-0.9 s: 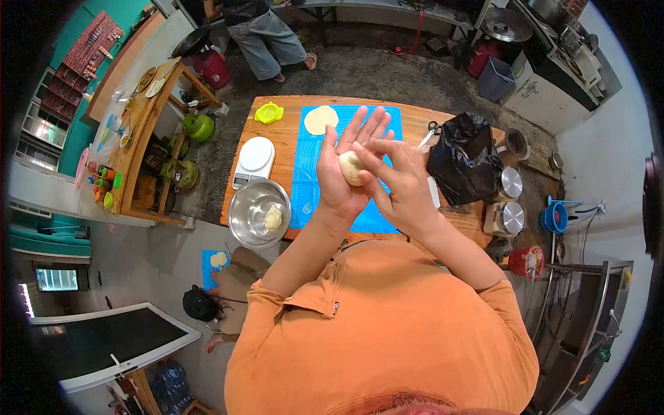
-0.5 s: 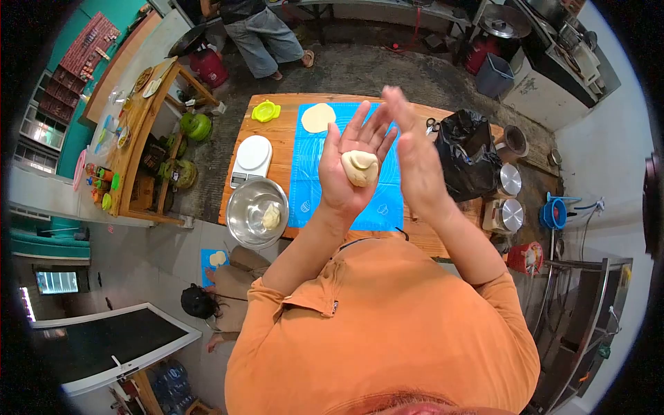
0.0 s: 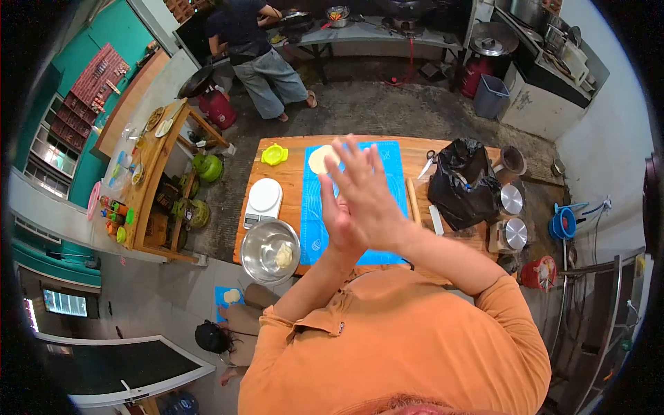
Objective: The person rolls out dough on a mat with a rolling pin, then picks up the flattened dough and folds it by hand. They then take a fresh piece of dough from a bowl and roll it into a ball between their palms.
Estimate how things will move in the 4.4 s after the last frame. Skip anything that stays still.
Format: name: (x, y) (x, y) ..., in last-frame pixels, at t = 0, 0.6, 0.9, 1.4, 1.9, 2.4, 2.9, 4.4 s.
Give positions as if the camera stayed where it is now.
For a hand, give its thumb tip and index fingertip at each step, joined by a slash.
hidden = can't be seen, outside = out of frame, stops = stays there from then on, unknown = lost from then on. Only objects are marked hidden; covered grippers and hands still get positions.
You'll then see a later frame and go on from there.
pale dough ball: (362, 207) (367, 206) (369, 205) (374, 208) (376, 204) hidden hidden (402, 238)
left hand: (322, 173)/(360, 147) (329, 179)/(370, 140) (333, 167)/(379, 155) (359, 172)/(385, 158) (361, 172)/(377, 157) (363, 167)/(398, 160) (401, 192)/(419, 173) (380, 188)/(425, 192)
right hand: (333, 214)/(333, 149) (328, 249)/(320, 170) (425, 134)/(403, 100) (377, 159)/(387, 125) (370, 206)/(378, 168) (379, 216)/(380, 186) (394, 205)/(403, 152) (436, 173)/(422, 159)

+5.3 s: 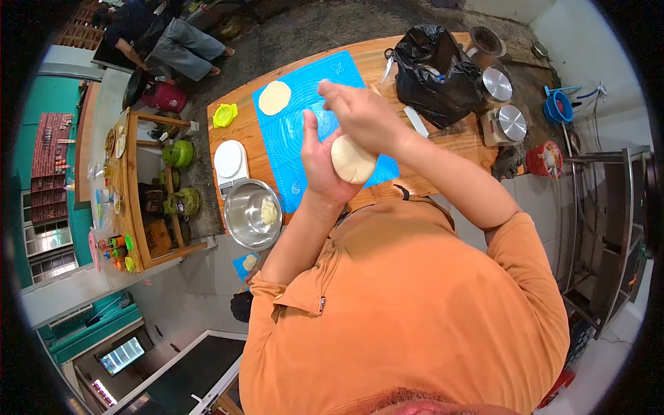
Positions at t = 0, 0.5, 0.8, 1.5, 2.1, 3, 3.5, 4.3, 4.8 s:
pale dough ball: (353, 160) (343, 151) (347, 161) (341, 166) (347, 175) (361, 181) (368, 185) (305, 239) (325, 221)
left hand: (305, 114)/(367, 101) (295, 108)/(355, 89) (299, 113)/(357, 90) (292, 120)/(348, 101) (304, 135)/(361, 118) (326, 151)/(354, 119) (326, 143)/(365, 116) (259, 199)/(298, 164) (292, 184)/(331, 160)
right hand: (322, 88)/(323, 96) (324, 80)/(323, 68) (309, 103)/(312, 73) (304, 107)/(307, 76) (320, 124)/(320, 120) (341, 155)/(317, 128) (327, 130)/(308, 100) (254, 220)/(242, 182) (299, 207)/(292, 179)

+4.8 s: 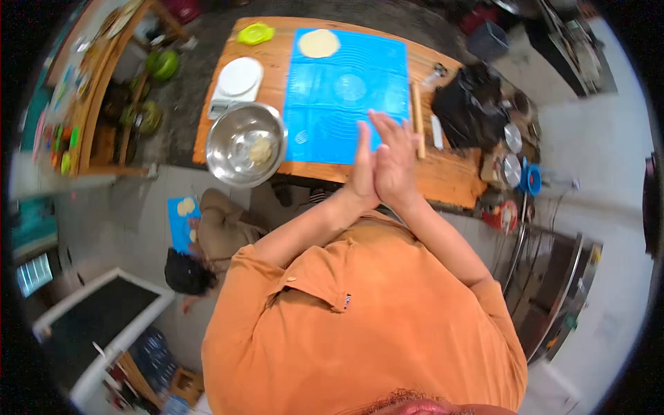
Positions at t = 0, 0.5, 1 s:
pale dough ball: (388, 174) (399, 168) (380, 163)
left hand: (358, 121)/(400, 121) (383, 119)/(420, 131) (363, 113)/(394, 127)
right hand: (373, 145)/(374, 115) (427, 145)/(432, 120) (382, 159)/(389, 159)

